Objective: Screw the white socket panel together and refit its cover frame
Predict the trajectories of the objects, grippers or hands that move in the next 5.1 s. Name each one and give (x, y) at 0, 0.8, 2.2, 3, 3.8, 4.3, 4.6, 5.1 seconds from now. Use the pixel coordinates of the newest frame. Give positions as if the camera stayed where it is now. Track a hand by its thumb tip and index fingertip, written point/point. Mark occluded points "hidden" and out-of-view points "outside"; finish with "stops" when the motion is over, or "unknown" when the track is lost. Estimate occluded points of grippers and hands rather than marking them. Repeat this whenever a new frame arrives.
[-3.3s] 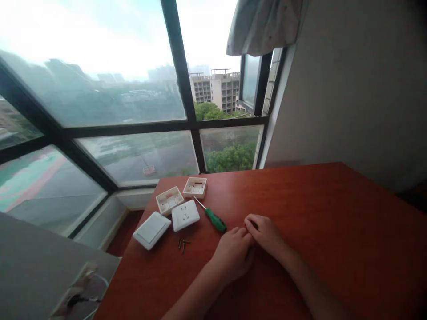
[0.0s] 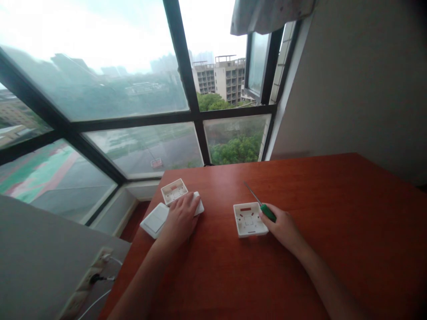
green-handled screwdriver: (263, 207) (261, 206) (257, 207) (301, 274) (300, 275) (294, 272) (293, 272) (291, 230)
white mounting box: (250, 220) (250, 220) (250, 226) stops
white socket panel: (191, 207) (219, 215) (249, 221) stops
white cover frame: (191, 207) (219, 215) (249, 220) (251, 219) (251, 219) (251, 218) (222, 202) (211, 212)
left hand: (195, 213)/(201, 200) (220, 232)/(224, 202) (252, 239)/(250, 210) (254, 238)/(252, 210) (254, 238)/(253, 210) (256, 233)/(254, 211) (228, 212)/(225, 194) (245, 232)/(241, 206)
right hand: (261, 213)/(258, 207) (260, 213)/(257, 207) (256, 214)/(254, 214) (313, 296)/(299, 268) (312, 297)/(296, 267) (303, 283)/(288, 267) (300, 285)/(288, 267) (294, 239)/(288, 233)

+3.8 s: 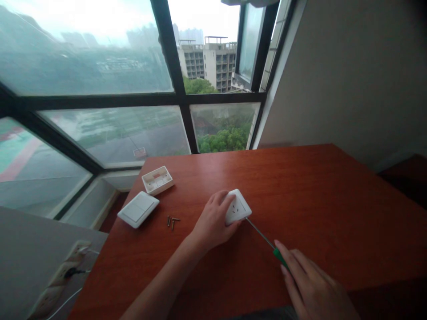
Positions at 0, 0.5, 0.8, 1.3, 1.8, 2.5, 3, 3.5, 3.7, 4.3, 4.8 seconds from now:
green-handled screwdriver: (277, 252) (272, 250) (271, 250) (272, 213) (252, 204) stops
white cover frame: (236, 205) (235, 204) (207, 190) (196, 200) stops
small metal screw: (173, 225) (173, 225) (173, 225) (173, 225) (173, 225) (173, 225) (173, 225) (176, 225) (177, 225) (180, 224) (200, 222)
left hand: (237, 223)/(237, 197) (239, 218)/(239, 197) (213, 200)/(210, 182) (229, 218)/(226, 193) (228, 233)/(233, 204) (232, 233)/(234, 205) (227, 225)/(230, 200) (174, 228)/(176, 220) (179, 225)/(184, 220) (178, 228)/(178, 228) (181, 226)/(182, 232)
right hand: (285, 270)/(274, 246) (279, 259)/(267, 246) (276, 261)/(267, 247) (273, 221)/(269, 216) (247, 215)/(244, 199) (247, 216)/(243, 199) (248, 213)/(245, 201) stops

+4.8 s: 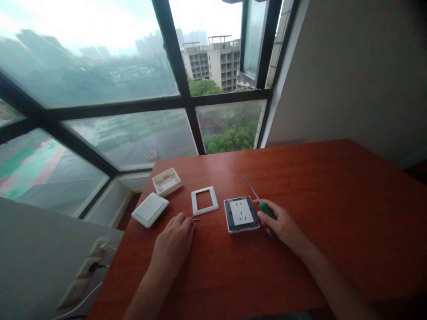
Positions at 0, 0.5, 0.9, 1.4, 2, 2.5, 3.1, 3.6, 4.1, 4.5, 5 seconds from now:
green-handled screwdriver: (262, 205) (256, 209) (254, 206) (257, 205) (260, 200) (253, 198) (252, 199) (249, 201) (253, 194) (252, 199) (252, 200)
small metal screw: (208, 222) (232, 220) (249, 219) (249, 215) (255, 211) (253, 208) (253, 209) (252, 209) (252, 208) hidden hidden
left hand: (191, 226)/(192, 231) (230, 223)/(231, 224) (245, 220)/(247, 220) (244, 217)/(247, 217) (239, 231)/(240, 205) stops
right hand: (258, 212)/(253, 204) (249, 216)/(254, 225) (248, 214)/(252, 222) (249, 211)/(253, 219) (259, 208)/(265, 215) (255, 205)/(260, 211) (255, 205)/(260, 211) (254, 206)/(256, 212) (254, 202)/(258, 208) (255, 206)/(259, 212) (254, 207)/(258, 212)

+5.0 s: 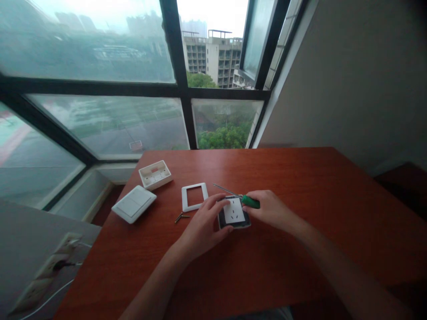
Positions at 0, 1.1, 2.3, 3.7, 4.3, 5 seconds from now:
green-handled screwdriver: (244, 199) (283, 202) (266, 196) (256, 188) (257, 188) (253, 188)
left hand: (228, 228)/(233, 204) (241, 226)/(247, 209) (228, 230)/(228, 199) (230, 230)/(227, 199) (229, 230)/(227, 199) (230, 226)/(226, 194)
right hand: (245, 206)/(248, 210) (300, 207)/(293, 200) (272, 193)/(275, 193) (251, 176)/(263, 169) (254, 173)/(261, 169) (256, 176)/(254, 172)

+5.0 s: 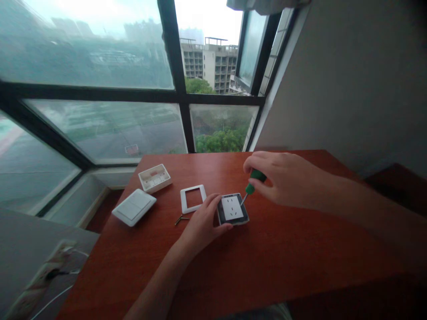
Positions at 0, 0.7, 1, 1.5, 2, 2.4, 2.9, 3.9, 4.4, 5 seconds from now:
right hand: (252, 178)/(251, 174) (258, 184)/(255, 176) (248, 182)/(261, 175) (250, 178)/(258, 170) (257, 182)/(248, 170) (256, 181)/(248, 175) (252, 177)/(252, 164) (245, 178)/(248, 166) (253, 177)/(247, 166) (253, 176)/(251, 171)

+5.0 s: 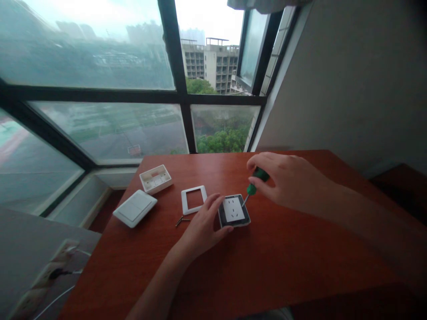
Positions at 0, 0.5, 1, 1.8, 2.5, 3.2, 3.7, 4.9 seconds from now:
green-handled screwdriver: (252, 189) (252, 190) (254, 192) (261, 183) (254, 197) stops
small metal screw: (187, 220) (187, 220) (187, 220) (187, 220) (187, 220) (187, 220) (199, 227) (230, 208)
left hand: (229, 229)/(227, 198) (229, 228)/(227, 198) (229, 228)/(228, 199) (222, 227)/(220, 196) (180, 222)/(186, 223) (187, 225)/(189, 219) (194, 229)/(195, 234) (219, 208)/(224, 209)
right hand: (255, 178)/(252, 172) (251, 178)/(260, 175) (251, 182)/(258, 178) (267, 169)/(272, 167) (266, 202)/(261, 199) stops

